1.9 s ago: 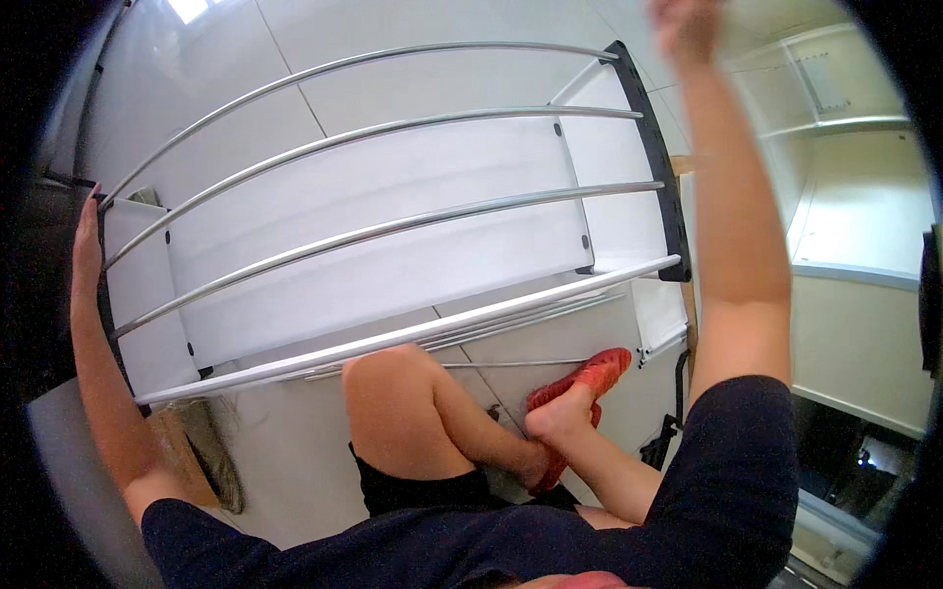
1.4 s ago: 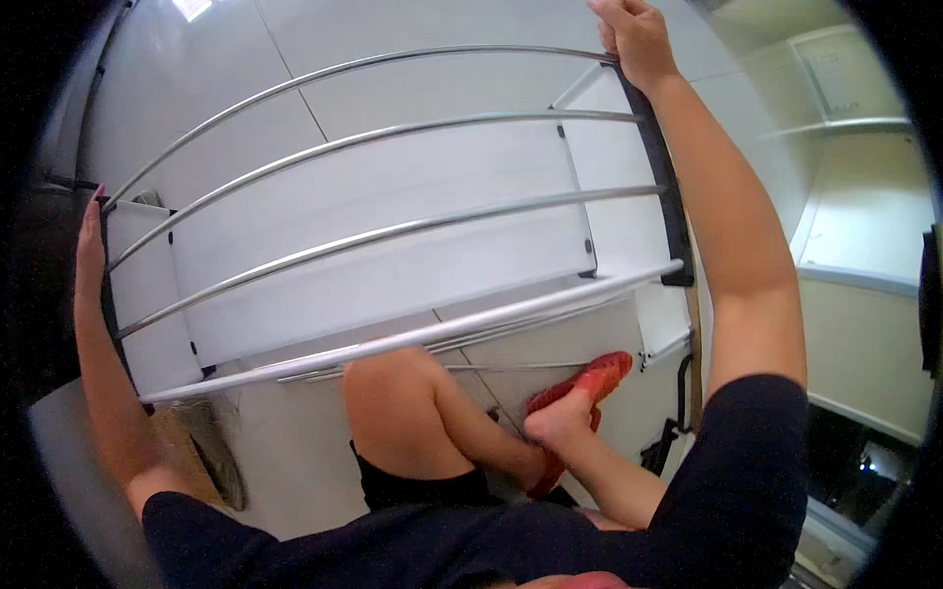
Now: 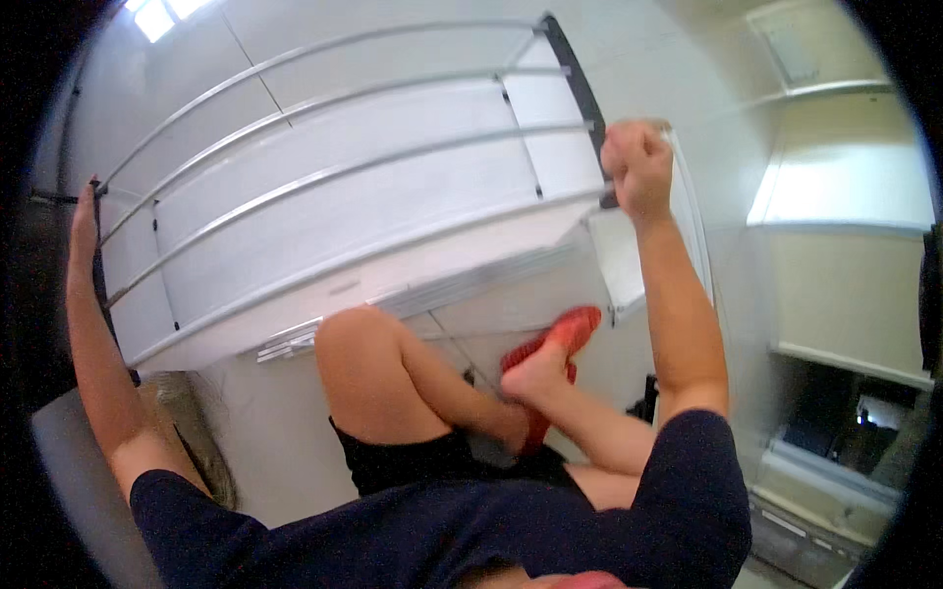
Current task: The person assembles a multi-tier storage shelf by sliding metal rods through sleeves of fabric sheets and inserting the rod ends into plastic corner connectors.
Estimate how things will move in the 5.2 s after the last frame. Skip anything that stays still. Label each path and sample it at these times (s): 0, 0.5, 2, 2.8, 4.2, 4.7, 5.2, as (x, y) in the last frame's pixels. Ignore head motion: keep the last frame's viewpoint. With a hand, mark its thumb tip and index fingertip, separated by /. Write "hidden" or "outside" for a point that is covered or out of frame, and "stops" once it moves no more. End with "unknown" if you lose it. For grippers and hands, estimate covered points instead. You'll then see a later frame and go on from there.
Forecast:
shelf frame with metal rods and black connectors: (339, 147) (334, 170) (267, 226) (307, 166) (359, 167) (351, 149) (353, 144)
left hand: (82, 188)/(91, 174) (78, 204)/(84, 190) (74, 316)/(101, 336) unknown
right hand: (625, 121)/(645, 157) outside (630, 70)/(641, 103) (643, 77)/(649, 113) outside/(569, 2) (712, 120)/(694, 160) (617, 159)/(620, 150)

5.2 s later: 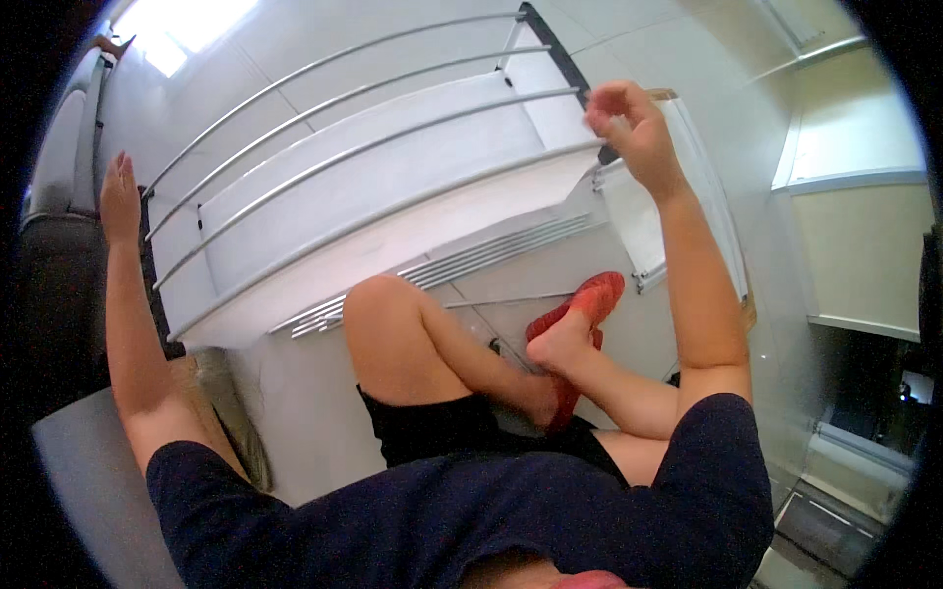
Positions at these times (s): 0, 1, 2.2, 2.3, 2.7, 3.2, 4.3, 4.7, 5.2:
shelf frame with metal rods and black connectors: (361, 140) (328, 145) (330, 109) (331, 109) (317, 108) (344, 114) (302, 106) (297, 81) (312, 86)
long white fabric panel with oval label: (710, 191) (710, 191) (710, 191) (710, 191) (710, 191) (710, 191) (676, 215) (657, 203) (689, 225)
clear plastic bag: hidden hidden (660, 290) (668, 292) (705, 337) (677, 329) (676, 321) stops
left hand: (134, 164)/(130, 158) (215, 283)/(212, 267) (210, 259)/(209, 245) (210, 258)/(208, 244) (200, 256)/(199, 239) (207, 269)/(204, 258) (176, 282)/(163, 270) (172, 277)/(162, 263) (196, 253)/(191, 247)
right hand: (586, 117)/(591, 109) (572, 157)/(574, 127) (667, 226)/(663, 219) (679, 228)/(676, 221) (738, 272)/(735, 262) (687, 342)/(692, 341) (704, 313)/(717, 308) (689, 305)/(700, 296) (707, 335)/(715, 342)

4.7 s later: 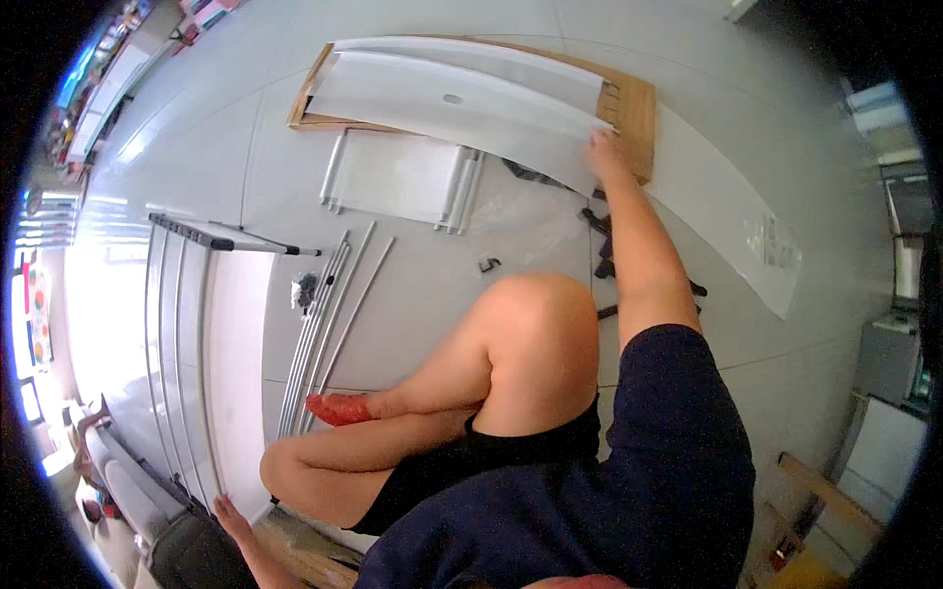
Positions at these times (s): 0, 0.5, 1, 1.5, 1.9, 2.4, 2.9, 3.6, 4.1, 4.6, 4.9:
shelf frame with metal rods and black connectors: (180, 346) (188, 338) (181, 340) (175, 328) (206, 347) (210, 336) (247, 375) stops
white fabric cover sheet: (722, 199) (722, 199) (722, 199) (722, 241) (714, 239) (792, 203) hidden (102, 405) (133, 434) (186, 412) (168, 397)
long white fabric panel with oval label: (454, 107) (477, 98) (451, 83) stops
left hand: (221, 496)/(215, 492) (221, 476)/(220, 473) (218, 488)/(213, 484) (198, 492)/(192, 484) (226, 489)/(222, 486) (233, 474)/(226, 471) (243, 439)/(216, 429) (209, 398)/(227, 348) (139, 503)/(138, 498) (196, 481)/(185, 473) (190, 479)/(174, 478)
right hand: (590, 149)/(595, 127) (627, 165)/(649, 159) (649, 160)/(667, 145) (673, 241)/(677, 227) (714, 262)/(714, 261) (842, 223)/(845, 222) unknown

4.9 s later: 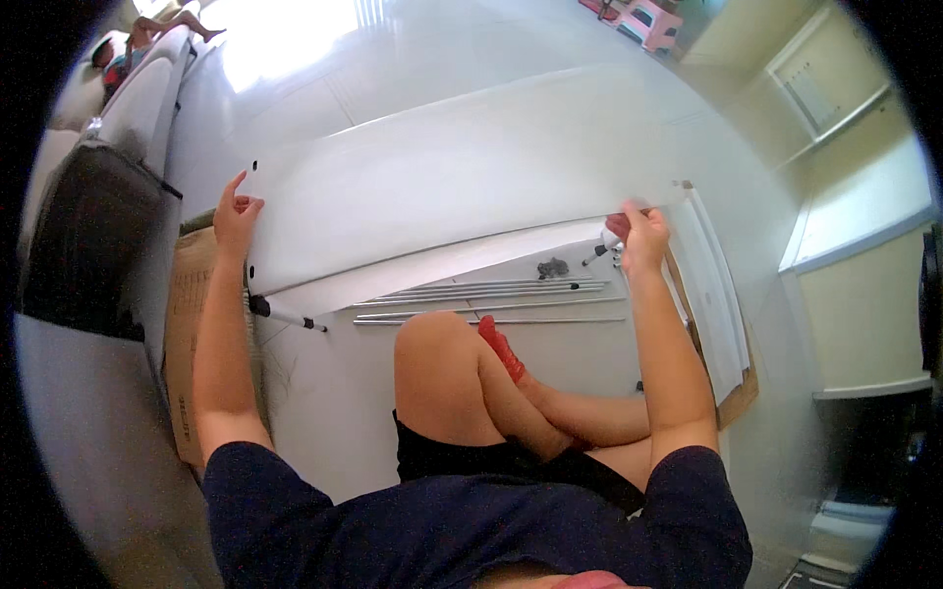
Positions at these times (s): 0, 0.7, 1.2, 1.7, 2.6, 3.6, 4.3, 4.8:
white fabric cover sheet: (449, 169) (443, 188) (445, 188) (436, 180) (510, 185) (483, 191) (473, 192) (470, 192)
small black plastic clip: hidden hidden hidden hidden (635, 274) (640, 182) (627, 184) (633, 188)
left hand: (259, 201)/(246, 173) (273, 222)/(261, 199) (276, 217)/(266, 194) (250, 203)/(242, 184) (542, 284)/(558, 265) (600, 249)/(612, 219) stops
right hand: (628, 199)/(630, 203) (598, 198)/(613, 178) (605, 198)/(618, 180) (672, 262)/(672, 256) (621, 279)/(627, 276) (650, 191)/(648, 181) (648, 197)/(638, 172) (645, 197)/(641, 173)

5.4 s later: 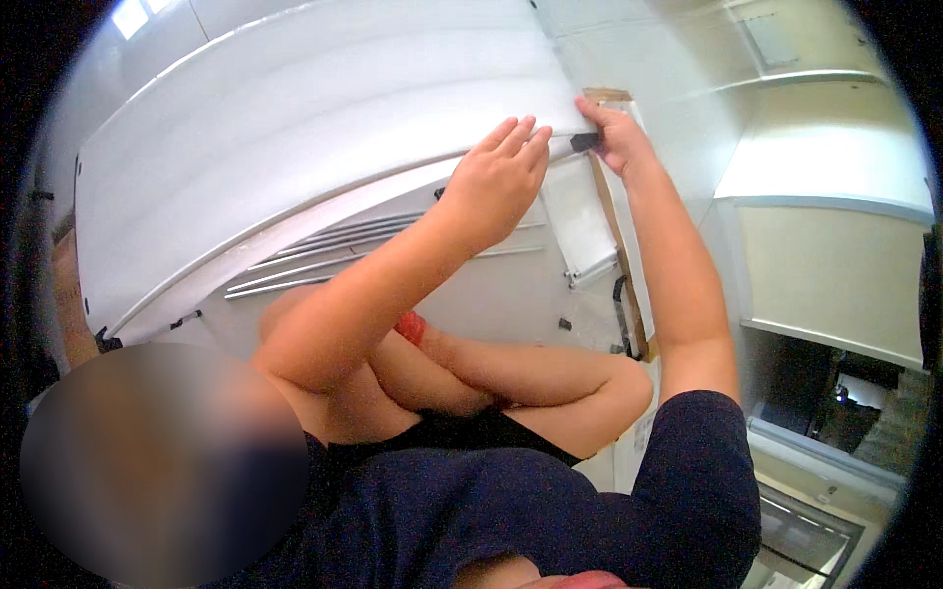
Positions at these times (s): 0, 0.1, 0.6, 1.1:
left hand: (527, 180)/(540, 143) (523, 174)/(536, 139) (524, 181)/(541, 143) (503, 120)/(531, 108)
right hand: (577, 97)/(572, 103) (576, 93)/(570, 97) (579, 93)/(567, 104) (476, 203)/(477, 193)

